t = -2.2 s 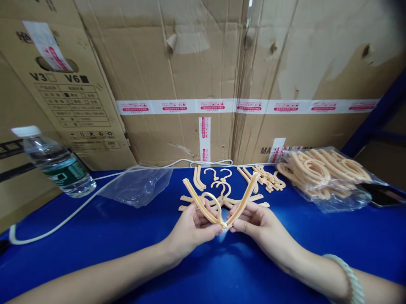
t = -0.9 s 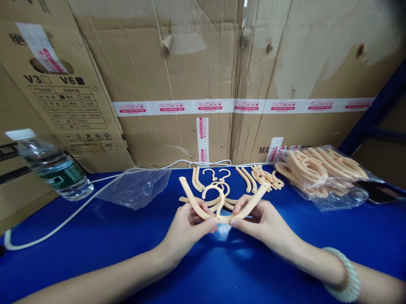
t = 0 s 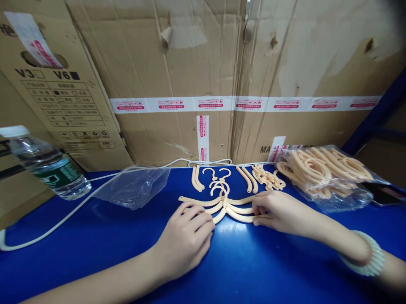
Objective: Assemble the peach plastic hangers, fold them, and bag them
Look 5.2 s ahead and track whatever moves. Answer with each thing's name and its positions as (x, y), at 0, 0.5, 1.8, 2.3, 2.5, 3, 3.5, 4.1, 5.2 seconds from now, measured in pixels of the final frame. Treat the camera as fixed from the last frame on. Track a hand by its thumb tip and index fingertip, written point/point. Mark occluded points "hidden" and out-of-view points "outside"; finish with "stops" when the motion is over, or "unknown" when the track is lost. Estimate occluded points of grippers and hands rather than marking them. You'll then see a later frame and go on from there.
peach hanger arm: (199, 177) (199, 177) (199, 177) (199, 177) (199, 177) (199, 177) (199, 177) (199, 177) (191, 172)
peach hanger hook: (225, 172) (225, 172) (225, 172) (225, 172) (225, 172) (225, 172) (225, 172) (225, 172) (241, 175)
left hand: (211, 230)/(217, 231) (210, 224)/(213, 202) (204, 216)/(211, 206) (204, 214)/(201, 226) (202, 212)/(202, 224) (196, 209)/(202, 219) (188, 192)/(184, 202) (195, 197)/(202, 187) (191, 184)/(199, 184)
right hand: (255, 219)/(260, 219) (254, 206)/(249, 205) (264, 197)/(260, 199) (262, 195)/(266, 200) (263, 195)/(266, 200) (262, 192)/(265, 197) (261, 191)/(266, 196) (256, 191)/(253, 193) (243, 177)/(236, 173)

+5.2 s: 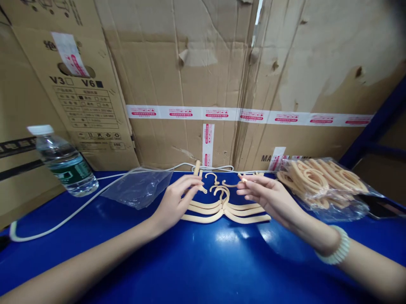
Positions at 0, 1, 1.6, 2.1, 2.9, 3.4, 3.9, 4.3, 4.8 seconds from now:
peach hanger arm: (197, 175) (199, 227) (201, 232) (203, 223) (203, 230) (202, 213) (206, 208) (202, 208) (199, 208)
peach hanger hook: (244, 180) (238, 211) (236, 209) (241, 214) (239, 218) (231, 209) (233, 208) (225, 201) (222, 200)
left hand: (197, 186)/(204, 187) (223, 228)/(213, 233) (225, 232)/(213, 238) (226, 237)/(217, 229) (227, 237)/(215, 236) (225, 230)/(212, 220) (227, 230)/(216, 218) (227, 228)/(219, 220) (226, 225)/(218, 220)
right hand: (246, 181)/(239, 179) (231, 230)/(230, 228) (229, 230)/(233, 230) (227, 230)/(236, 234) (226, 235)/(236, 237) (228, 223)/(226, 233) (226, 225)/(225, 236) (251, 192)/(246, 190) (257, 181)/(250, 181)

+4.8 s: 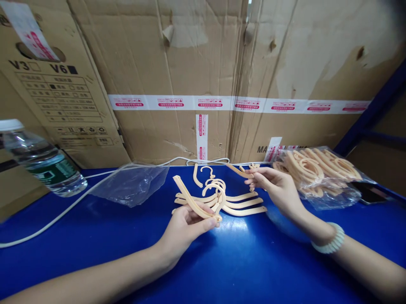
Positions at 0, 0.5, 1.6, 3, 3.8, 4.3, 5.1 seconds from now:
peach hanger arm: (193, 203) (191, 204) (205, 224) (198, 209) (197, 224) (199, 215) (199, 215)
peach hanger hook: (216, 195) (204, 203) (213, 223) (209, 214) (215, 206) (216, 191) (215, 192)
peach hanger arm: (243, 174) (241, 179) (232, 207) (235, 207) (240, 227) (241, 214) (241, 217)
left hand: (220, 221)/(213, 215) (220, 222)/(211, 215) (228, 243)/(226, 236) (224, 238)/(215, 229) (182, 192)/(177, 192) (207, 230)/(211, 228) (207, 226)/(204, 241)
right hand: (253, 173)/(245, 173) (242, 202)/(241, 181) (227, 234)/(231, 223) (223, 235)/(233, 229) (248, 223)/(251, 221) (249, 215)/(251, 210) (249, 200)/(253, 209)

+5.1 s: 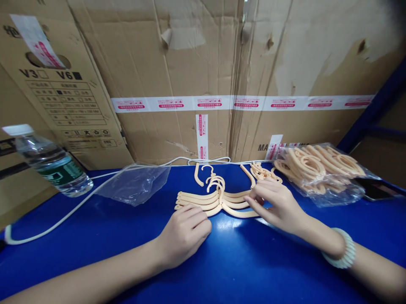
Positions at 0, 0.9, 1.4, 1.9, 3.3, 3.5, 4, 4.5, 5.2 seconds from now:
peach hanger arm: (242, 215) (251, 223) stops
peach hanger arm: (197, 176) (197, 176) (195, 179) (195, 176) (196, 210) (194, 218) (195, 233) (195, 238) (195, 237)
peach hanger hook: (208, 169) (208, 169) (209, 171) (215, 161) (233, 197) (247, 206) (234, 214) stops
left hand: (207, 223)/(205, 238) (195, 186)/(200, 189) (203, 187)/(204, 183) (197, 176)/(201, 178) (218, 225)/(207, 220) (220, 230)/(205, 229) (221, 236)/(208, 243) (223, 238)/(209, 249) (223, 239)/(213, 242)
right hand: (249, 198)/(253, 207) (233, 175)/(234, 178) (208, 177)/(203, 173) (215, 161)/(213, 160) (235, 219)/(234, 203) (235, 225)/(238, 215) (231, 232)/(229, 229) (230, 232)/(234, 232) (231, 229)/(232, 232)

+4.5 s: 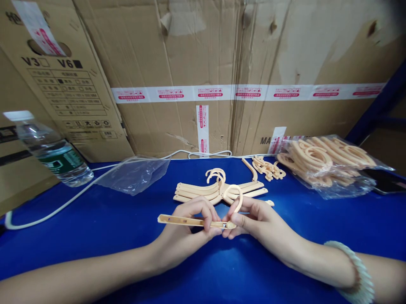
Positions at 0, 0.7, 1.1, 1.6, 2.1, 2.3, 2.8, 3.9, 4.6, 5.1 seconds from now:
peach hanger arm: (192, 222) (192, 221) (192, 223) (195, 224) (196, 206) (195, 212) (190, 202) (185, 201) (189, 207) (194, 214)
peach hanger hook: (233, 198) (236, 197) (232, 199) (237, 205) (238, 207) (237, 207) (225, 191) (222, 189) (205, 203) (211, 219)
peach hanger arm: (252, 170) (252, 170) (252, 170) (252, 170) (252, 170) (252, 170) (252, 170) (248, 154) (246, 188) (242, 198)
left hand: (221, 224)/(206, 234) (221, 225)/(211, 228) (221, 226)/(208, 234) (224, 230)/(209, 241) (226, 226)/(211, 218) (229, 230)/(217, 223) (223, 219)/(211, 213) (220, 217)/(219, 201) (224, 227)/(218, 224) (227, 239)/(221, 229)
right hand: (229, 217)/(233, 219) (230, 213)/(231, 218) (230, 215)/(232, 219) (228, 219)/(234, 222) (223, 222)/(234, 224) (223, 225)/(234, 226) (257, 165)/(254, 169) (259, 164)/(257, 161) (234, 210)/(231, 200) (230, 225)/(227, 212)

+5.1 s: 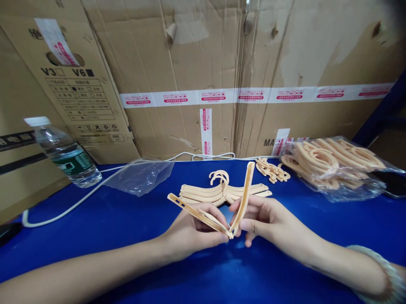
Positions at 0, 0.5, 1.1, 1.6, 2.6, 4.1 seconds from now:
peach hanger arm: (199, 215) (198, 214) (196, 208) (190, 202) (200, 208) (201, 194)
peach hanger hook: (214, 220) (216, 217) (219, 199) (213, 190) (220, 193) (218, 175)
peach hanger arm: (245, 199) (248, 204) (256, 199) (248, 207) (250, 218) (241, 195)
left hand: (231, 240)/(225, 230) (229, 240)/(221, 233) (225, 224)/(219, 223) (219, 212)/(208, 212) (218, 241)/(229, 234) (220, 232)/(223, 206)
right hand: (234, 227)/(231, 213) (231, 232)/(234, 223) (239, 221)/(247, 210) (255, 211)/(251, 207) (260, 220)/(265, 219) (247, 204)/(245, 206)

